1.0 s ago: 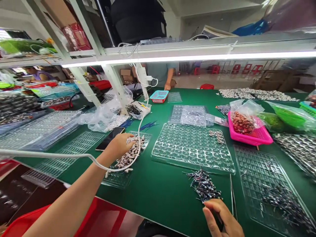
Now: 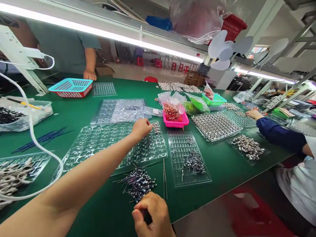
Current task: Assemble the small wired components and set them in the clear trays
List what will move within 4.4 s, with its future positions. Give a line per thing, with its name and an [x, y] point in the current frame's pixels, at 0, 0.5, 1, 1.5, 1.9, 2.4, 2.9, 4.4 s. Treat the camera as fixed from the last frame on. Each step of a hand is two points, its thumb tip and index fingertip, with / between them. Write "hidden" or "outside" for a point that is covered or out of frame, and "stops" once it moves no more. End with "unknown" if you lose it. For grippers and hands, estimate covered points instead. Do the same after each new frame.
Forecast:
beige earbud shell: [151, 125] [130, 179] [126, 183] [119, 189] [119, 196] [119, 201] [118, 197] [120, 201]
small blue wired component: hidden hidden [150, 197] [143, 201] [134, 202] [136, 200] [134, 204] [140, 200]
left hand: [153, 125]/[151, 125] [130, 181]/[135, 179] [129, 185]/[132, 181] [125, 191]/[130, 194] [131, 199]/[127, 209] [130, 200]/[130, 209] [133, 201]/[129, 209] [126, 202]/[124, 209]
right hand: [137, 212]/[136, 211] [157, 197]/[154, 197] [156, 196]/[151, 199] [149, 202]/[146, 200] [142, 208]/[133, 203] [142, 205]/[139, 202] [140, 210]/[135, 206] [151, 200]/[150, 206]

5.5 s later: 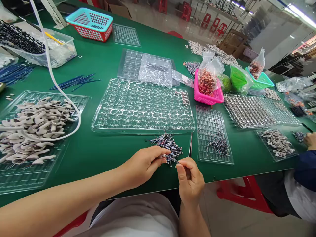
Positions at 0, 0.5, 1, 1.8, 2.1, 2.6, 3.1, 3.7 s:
beige earbud shell: [163, 156] [164, 157] [165, 159] [167, 161] [167, 162] [167, 162] stops
left hand: [164, 158]/[171, 155] [163, 158]/[171, 155] [165, 160]/[170, 156] [165, 162]/[170, 159] [167, 163]/[171, 159] [165, 164]/[174, 154] [167, 165]/[175, 156] [168, 166]/[175, 159]
right hand: [179, 166]/[177, 166] [178, 166]/[177, 166] [174, 167]/[173, 166] [172, 166]/[171, 166] [171, 167]/[169, 163] [171, 167]/[169, 162] [170, 169]/[168, 164] [172, 168]/[170, 165]

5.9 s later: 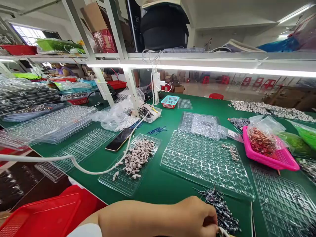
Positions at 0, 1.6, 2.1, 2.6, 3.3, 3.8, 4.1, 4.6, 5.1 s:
beige earbud shell: hidden hidden [224, 144] [229, 145] [211, 199] [203, 199] [204, 206] [204, 211] [204, 210]
small blue wired component: hidden hidden hidden hidden outside [223, 233] [216, 228] stops

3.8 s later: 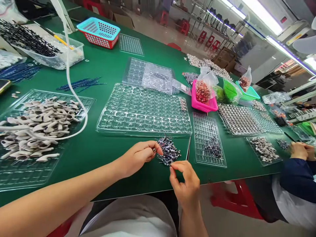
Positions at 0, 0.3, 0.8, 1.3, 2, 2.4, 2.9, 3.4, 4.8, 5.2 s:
beige earbud shell: [154, 150] [154, 155] [154, 158] [154, 158] [155, 157] [155, 157] [162, 156] [163, 157] [164, 162] [164, 163]
left hand: [154, 153]/[160, 156] [163, 161]/[164, 161] [165, 163]/[162, 168] [165, 162]/[161, 168] [166, 163]/[159, 167] [165, 162]/[158, 166] [164, 159]/[168, 161] [165, 162]/[170, 159] [162, 163]/[167, 162] [162, 163]/[166, 163]

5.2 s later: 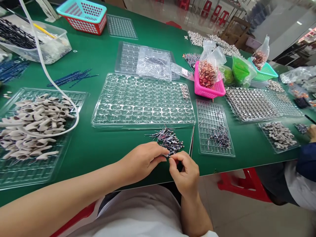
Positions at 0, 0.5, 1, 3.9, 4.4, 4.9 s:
beige earbud shell: hidden hidden hidden hidden [184, 94] [188, 87]
left hand: [163, 156]/[168, 155] [166, 157]/[170, 155] [166, 159]/[171, 155] [163, 98]/[164, 97] [186, 99]/[186, 96] [192, 92]/[191, 90]

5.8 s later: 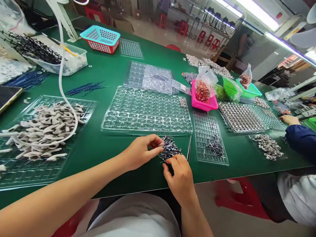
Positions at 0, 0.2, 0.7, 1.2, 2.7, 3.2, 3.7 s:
beige earbud shell: [162, 144] [160, 146] [156, 149] [157, 158] [155, 158] [154, 155] [154, 155]
left hand: [164, 148]/[163, 147] [162, 149]/[162, 149] [160, 151]/[161, 155] [164, 166]/[167, 160] [169, 165]/[163, 171] [169, 163]/[164, 167] [169, 161]/[163, 166]
right hand: [168, 164]/[166, 164] [168, 163]/[165, 166] [169, 164]/[167, 163] [170, 164]/[168, 161] [173, 170]/[173, 167] [172, 168]/[171, 164] [173, 168]/[171, 166]

